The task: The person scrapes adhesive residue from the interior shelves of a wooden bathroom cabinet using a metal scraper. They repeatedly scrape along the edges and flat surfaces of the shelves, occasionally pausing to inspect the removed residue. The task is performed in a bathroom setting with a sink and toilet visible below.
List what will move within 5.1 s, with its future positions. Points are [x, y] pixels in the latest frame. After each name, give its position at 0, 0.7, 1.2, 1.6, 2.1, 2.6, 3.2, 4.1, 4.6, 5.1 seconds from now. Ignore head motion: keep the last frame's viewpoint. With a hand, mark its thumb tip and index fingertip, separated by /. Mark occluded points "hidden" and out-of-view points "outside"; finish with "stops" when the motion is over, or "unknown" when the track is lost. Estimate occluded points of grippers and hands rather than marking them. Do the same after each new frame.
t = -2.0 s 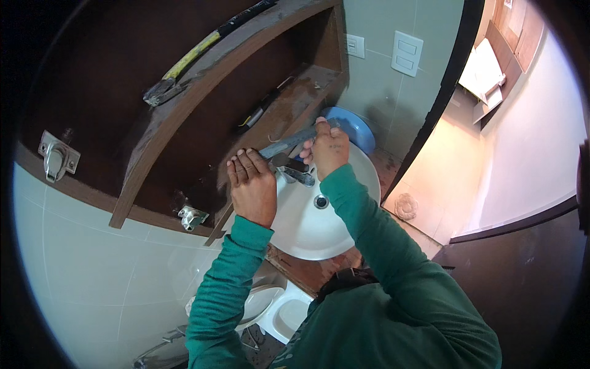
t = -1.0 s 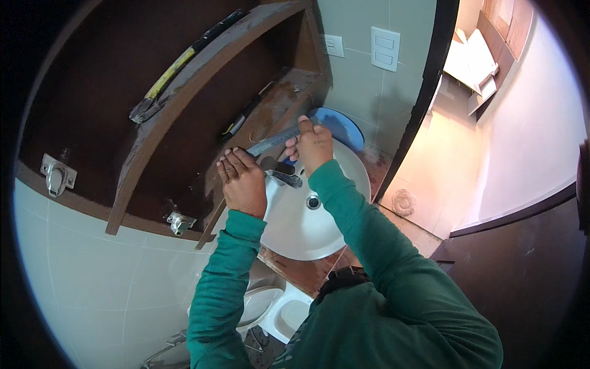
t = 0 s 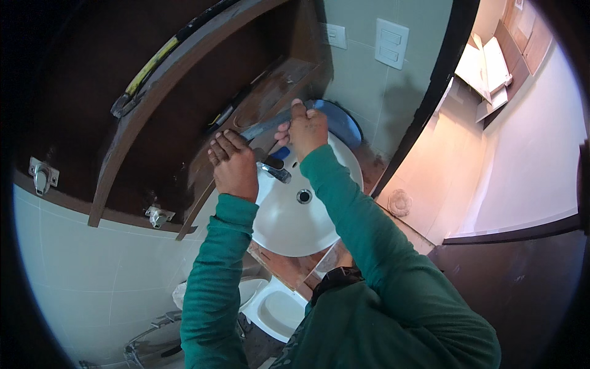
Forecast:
steel ruler used as a scraper: [265, 125] [267, 116] [266, 114] [268, 112] [268, 114] [275, 104] [271, 99] [277, 92] [285, 88] [284, 88]
left hand: [236, 148]/[224, 131] [239, 139]/[225, 122] [244, 145]/[230, 117] [256, 141]/[238, 119] [252, 137]/[239, 120] [256, 123]/[244, 108] [251, 122]/[244, 105] [259, 116]/[247, 98] [263, 109]/[254, 89] [262, 110]/[252, 91]
right hand: [294, 100]/[286, 117] [295, 90]/[288, 107] [296, 87]/[289, 102] [305, 87]/[299, 96] [303, 83]/[296, 93] [314, 82]/[302, 95] [304, 77]/[298, 86] [311, 70]/[305, 79] [320, 70]/[310, 87] [315, 66]/[306, 82]

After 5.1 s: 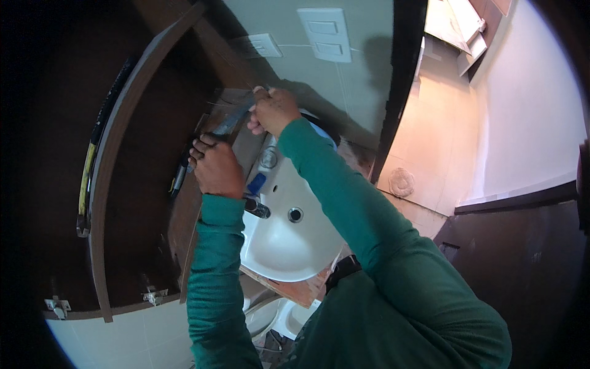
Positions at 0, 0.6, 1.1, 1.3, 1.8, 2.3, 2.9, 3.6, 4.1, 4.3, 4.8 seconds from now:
steel ruler used as a scraper: [230, 123] [231, 117] [231, 114] [249, 105] [311, 148] [301, 138] [309, 119] [321, 124] [314, 93] [384, 113] [398, 177]
left hand: [217, 153]/[200, 138] [217, 150]/[203, 129] [220, 147]/[202, 128] [232, 124]/[216, 111] [238, 102]/[231, 102] [263, 123]/[257, 110] [251, 107]/[241, 103] [256, 101]/[246, 98] [255, 101]/[244, 105] [277, 116]/[266, 109] [296, 266]/[299, 266]
right hand: [254, 87]/[251, 107] [260, 84]/[255, 103] [255, 81]/[249, 100] [279, 80]/[272, 96] [313, 88]/[303, 105] [251, 98]/[260, 114] [263, 90]/[270, 96] [269, 84]/[277, 93] [305, 102]/[319, 99] [371, 129]/[377, 123] [392, 191]/[405, 184]

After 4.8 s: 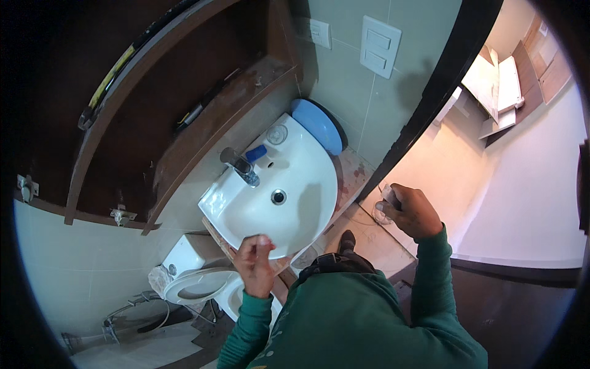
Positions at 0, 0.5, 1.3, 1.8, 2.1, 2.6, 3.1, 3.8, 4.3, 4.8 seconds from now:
steel ruler used as a scraper: [389, 196] [294, 265] [282, 251] [366, 197] [366, 195] [376, 193] [335, 202] [252, 147] [214, 194] [285, 167]
left hand: [266, 240]/[268, 241] [276, 305]/[257, 277] [240, 290]/[241, 289] [286, 265]/[285, 259] [296, 272]/[297, 271] [315, 273]/[298, 264] [312, 278]/[311, 273] [307, 314]/[307, 315] [310, 310]/[309, 312] [310, 317]/[310, 317]
right hand: [379, 206]/[393, 206] [284, 279]/[296, 269] [270, 261]/[286, 251] [358, 210]/[365, 200] [359, 206]/[367, 198] [370, 205]/[377, 197] [326, 211]/[332, 207] [251, 155]/[233, 106] [216, 198]/[185, 160] [242, 107]/[241, 126]

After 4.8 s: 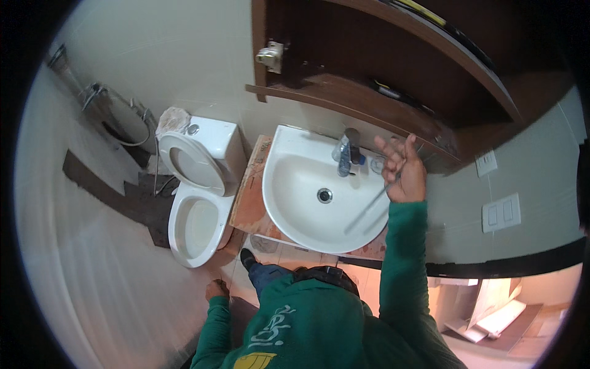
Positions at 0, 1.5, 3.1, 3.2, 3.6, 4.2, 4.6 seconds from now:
steel ruler used as a scraper: [381, 195] [408, 209] [426, 290] [425, 292] [427, 292] [442, 297] [433, 306]
hammer with yellow and black handle: [433, 17] [433, 17] [415, 17] [416, 18] [442, 10] [443, 134] [382, 102]
left hand: [223, 283]/[222, 283] [307, 125]/[308, 90] [398, 10]/outside [401, 10]/outside [418, 1]/outside [406, 130]/[418, 112] [357, 98]/[364, 91]
right hand: [413, 134]/[392, 138] [434, 148]/[404, 160] [459, 252]/[443, 252] [457, 253]/[442, 254] [468, 249]/[451, 251] [474, 269]/[456, 268] [474, 283]/[453, 274]

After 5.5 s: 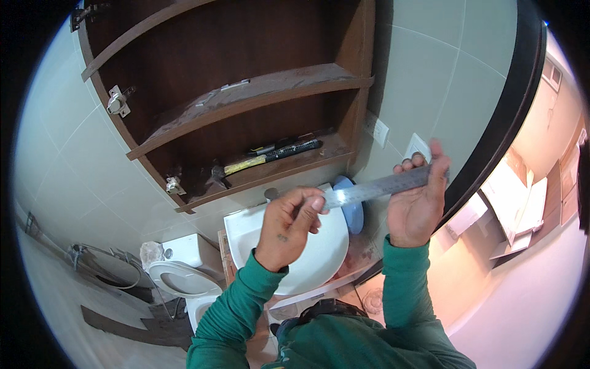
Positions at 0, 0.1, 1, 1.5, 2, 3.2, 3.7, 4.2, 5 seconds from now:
steel ruler used as a scraper: [380, 187] [354, 186] [257, 148] [261, 123] [249, 123] [261, 115] [259, 120] [262, 114] [253, 125]
left hand: [319, 200]/[323, 199] [297, 193]/[301, 192] [202, 133]/[198, 110] [222, 122]/[221, 101] [216, 130]/[214, 106] [225, 129]/[223, 104] [217, 122]/[224, 103] [214, 122]/[221, 103] [217, 128]/[219, 106]
right hand: [448, 164]/[427, 143] [424, 166]/[405, 154] [291, 177]/[288, 143] [289, 149]/[286, 114] [272, 141]/[276, 125] [301, 129]/[300, 116] [289, 144]/[290, 123] [307, 131]/[298, 115] [283, 148]/[281, 128]

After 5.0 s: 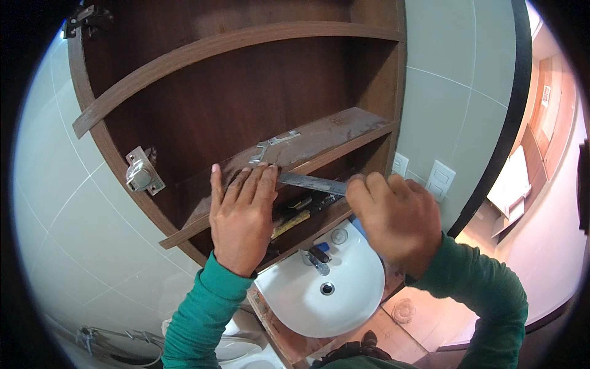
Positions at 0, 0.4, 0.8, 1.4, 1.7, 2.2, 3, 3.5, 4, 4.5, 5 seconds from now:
steel ruler used as a scraper: [324, 185] [316, 182] [314, 172] [325, 174] [325, 171] [324, 165] [379, 185] [341, 176] [333, 167] [326, 159] [332, 157]
left hand: [270, 193]/[272, 168] [262, 194]/[262, 165] [262, 194]/[261, 169] [278, 189]/[277, 162] [274, 182]/[276, 162] [273, 187]/[277, 156] [281, 150]/[279, 147] [280, 154]/[281, 144] [281, 188]/[284, 145] [280, 187]/[288, 138] [281, 179]/[285, 154]
right hand: [365, 204]/[361, 186] [352, 200]/[354, 191] [355, 175]/[352, 168] [365, 189]/[364, 177] [365, 182]/[364, 174] [361, 174]/[361, 166] [425, 207]/[423, 189] [371, 190]/[369, 174] [364, 178]/[360, 165] [360, 160]/[354, 150] [372, 166]/[367, 153]

